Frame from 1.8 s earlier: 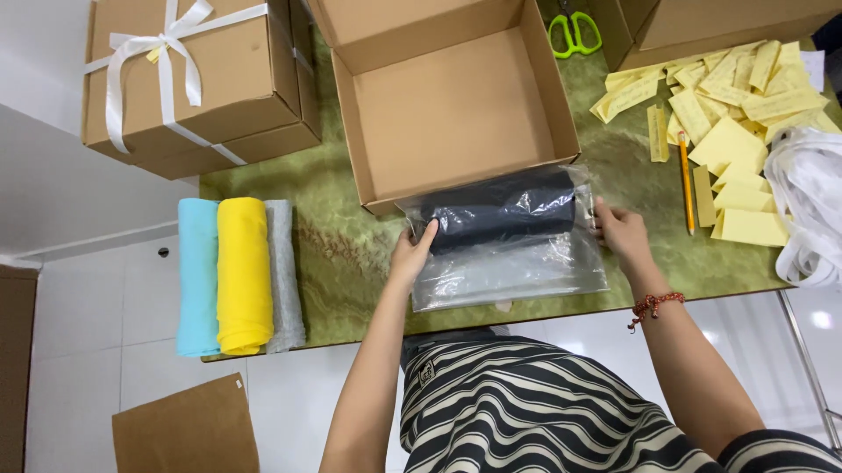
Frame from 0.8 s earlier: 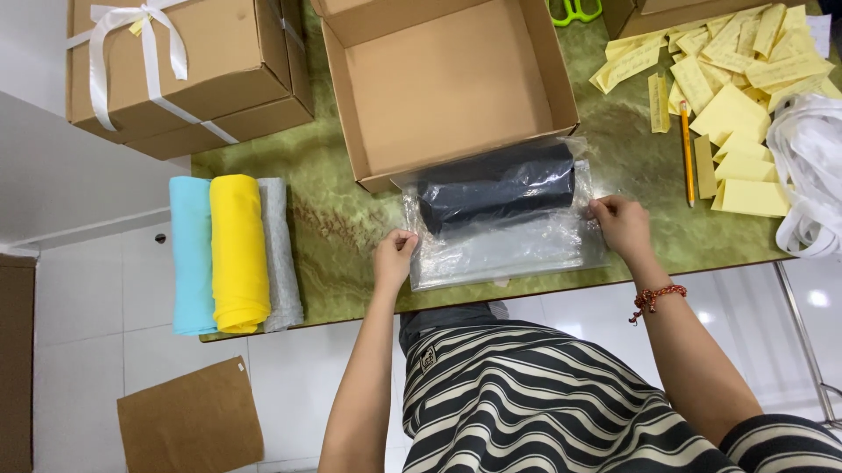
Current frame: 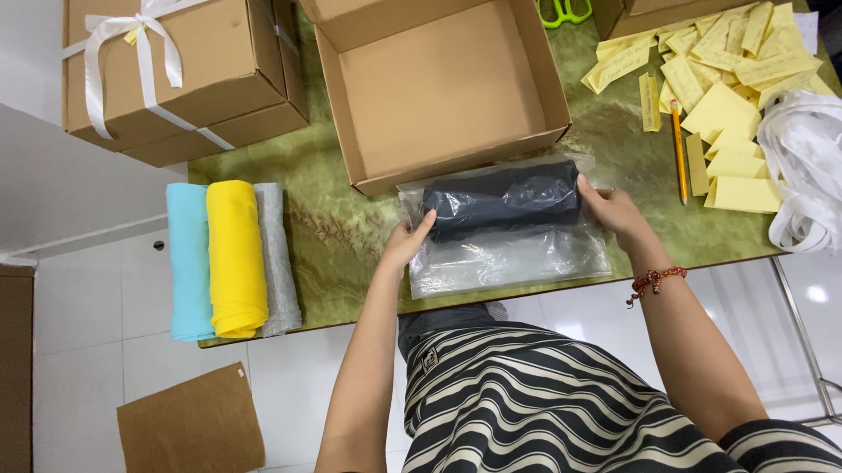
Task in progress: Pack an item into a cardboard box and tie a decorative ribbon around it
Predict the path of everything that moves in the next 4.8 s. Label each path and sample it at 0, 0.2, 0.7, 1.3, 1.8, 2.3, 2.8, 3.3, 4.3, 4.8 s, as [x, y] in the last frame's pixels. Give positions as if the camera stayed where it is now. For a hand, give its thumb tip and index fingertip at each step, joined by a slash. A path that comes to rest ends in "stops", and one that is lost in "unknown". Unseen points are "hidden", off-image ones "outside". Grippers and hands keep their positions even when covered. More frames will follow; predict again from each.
dark rolled garment in clear plastic bag: [505, 221] [506, 220] [514, 211] [440, 61] [444, 91] [447, 107] [447, 107] [447, 107] hidden hidden
brown cardboard box with hinged lid: [439, 84] [439, 84] [439, 84] [439, 84] [439, 84] [410, 16] [406, 8] [440, 51] [444, 91] [442, 84]
left hand: [436, 211]/[420, 222] [443, 216]/[425, 220] [452, 209]/[432, 201] [363, 63]/[340, 69] [386, 88]/[365, 92] [370, 103]/[355, 87] [353, 154]/[329, 136] [333, 157]/[322, 147] [352, 159]/[342, 161] [349, 151]/[346, 155]
right hand: [574, 179]/[578, 205] [563, 177]/[569, 202] [583, 186]/[583, 192] [490, 18]/[499, 29] [489, 28]/[501, 26] outside outside [600, 30]/[598, 11] [583, 168]/[579, 150] [568, 95]/[562, 92]

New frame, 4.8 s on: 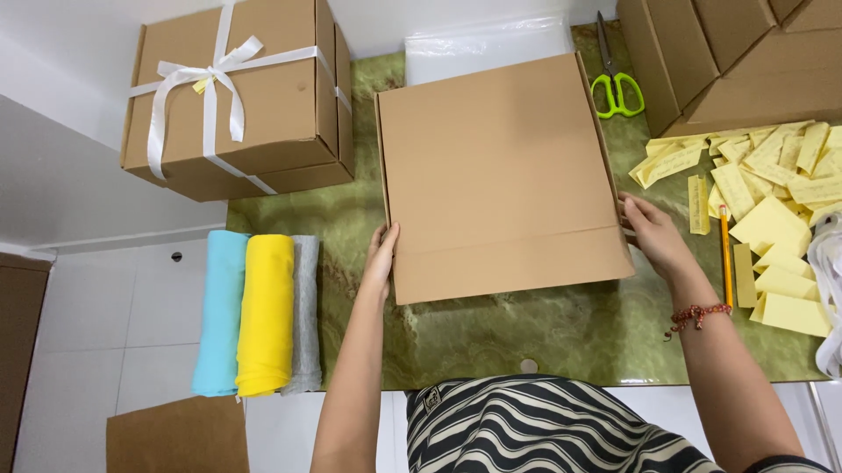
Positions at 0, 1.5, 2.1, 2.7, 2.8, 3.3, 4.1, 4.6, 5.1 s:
brown cardboard box with hinged lid: [500, 177] [554, 186] [551, 180] [516, 209] [509, 206] [504, 198] [494, 214] stops
left hand: [397, 224]/[389, 222] [323, 193]/[362, 170] [406, 223]/[361, 174] [397, 259]/[397, 261] [409, 259]/[395, 266] [424, 265]/[393, 267] [598, 292]/[604, 265] [776, 372]/[781, 363] outside
right hand: [625, 202]/[616, 193] [791, 122]/[690, 141] [700, 215]/[706, 136] [612, 301]/[649, 216] [598, 311]/[635, 229] [578, 298]/[623, 236] [637, 316]/[635, 297] outside/[841, 399] outside

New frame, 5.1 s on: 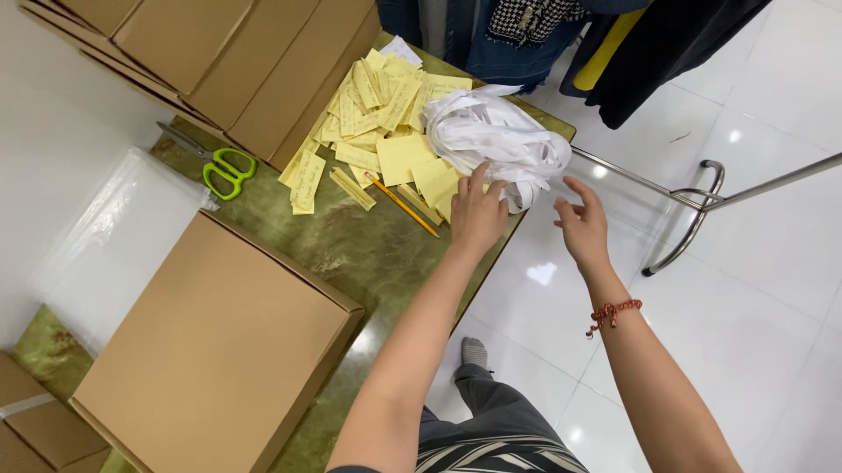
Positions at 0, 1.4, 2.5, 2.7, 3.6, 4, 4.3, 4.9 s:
length of white ribbon: hidden [348, 311] outside outside outside outside outside outside
left hand: [503, 203]/[503, 186] [274, 316]/[268, 303] outside outside outside outside outside outside
right hand: [560, 200]/[565, 180] [381, 269]/[381, 245] outside outside outside outside outside outside

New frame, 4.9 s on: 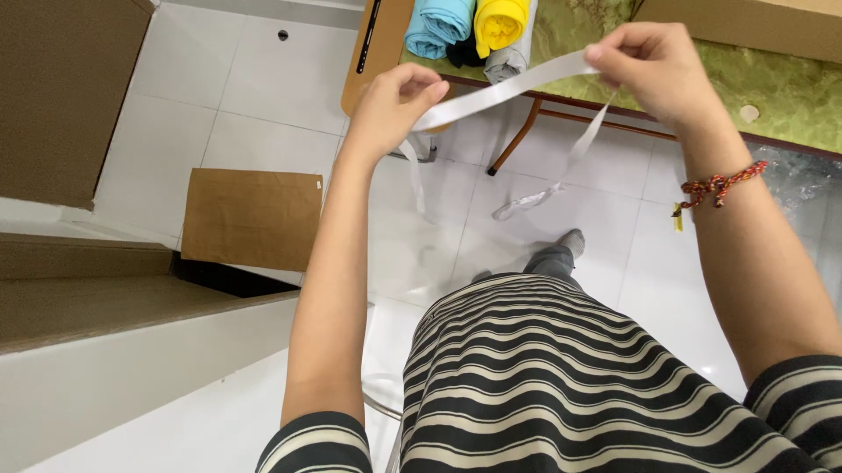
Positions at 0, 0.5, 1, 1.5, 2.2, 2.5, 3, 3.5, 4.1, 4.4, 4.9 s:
brown cardboard box with hinged lid: [750, 24] [750, 24] [750, 24] [750, 24] [750, 24] [750, 24] [750, 24] [750, 24] [750, 24] [750, 24] outside
length of white ribbon: [513, 87] [509, 116] [525, 123] [537, 113] [593, 109] [702, 83] outside outside outside outside outside
left hand: [445, 86]/[443, 88] [505, 105]/[475, 127] [533, 98]/[536, 108] [505, 114]/[500, 122] [563, 99]/[534, 120] [614, 74]/[587, 86] outside outside outside outside outside
right hand: [587, 52]/[593, 66] [510, 96]/[524, 118] [522, 107]/[525, 119] [566, 104]/[580, 121] [629, 102]/[637, 115] [804, 82]/[809, 104] outside outside outside outside outside

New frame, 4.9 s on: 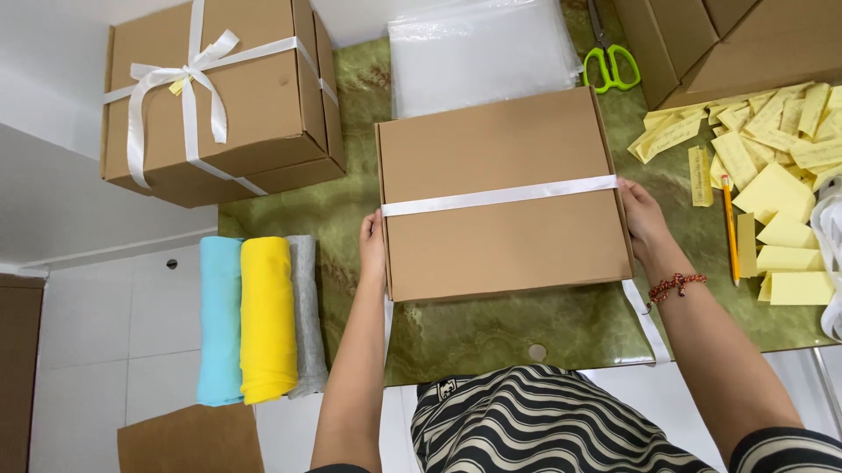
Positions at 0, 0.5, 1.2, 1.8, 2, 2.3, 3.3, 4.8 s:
brown cardboard box with hinged lid: [499, 194] [507, 239] [519, 202] [528, 203] [540, 208] stops
length of white ribbon: [500, 196] [501, 223] [661, 284] [658, 277] [647, 284] [606, 291] [504, 279] [507, 295]
left hand: [379, 212]/[387, 220] [371, 241]/[380, 252] [343, 247]/[344, 240] [348, 240]/[349, 252] [348, 245]/[351, 260] [362, 268]/[366, 270] [503, 274]/[497, 271] [496, 297]/[505, 280]
right hand: [620, 179]/[610, 183] [633, 211]/[620, 208] [666, 207]/[668, 212] [674, 203]/[683, 217] [678, 212]/[670, 232] [625, 245]/[611, 250] [501, 285]/[505, 291] [510, 304]/[505, 295]

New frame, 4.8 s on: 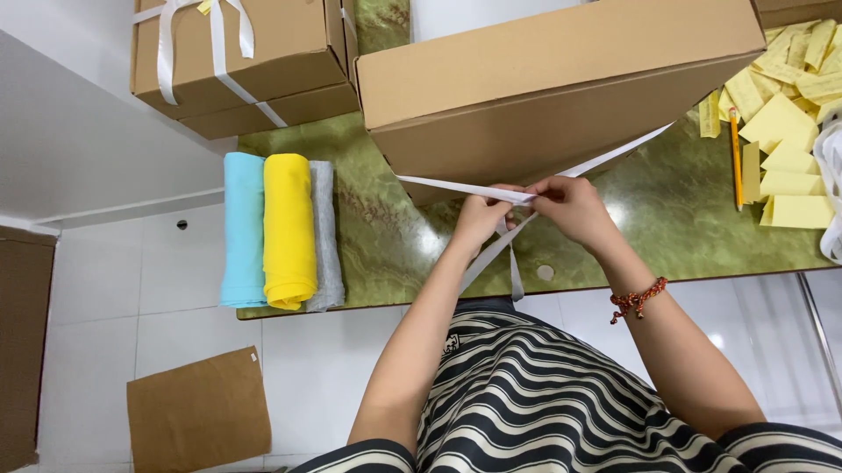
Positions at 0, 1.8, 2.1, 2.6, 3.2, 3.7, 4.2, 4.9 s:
length of white ribbon: [526, 198] [530, 187] [536, 186] [547, 183] [543, 167] [544, 168] [542, 165] [537, 157]
right hand: [530, 202]/[525, 195] [536, 189]/[543, 204] [542, 188]/[553, 203] [538, 195]/[538, 201] [539, 179]/[535, 195] [549, 180]/[538, 196] [540, 184]/[537, 191] [525, 174]/[538, 192]

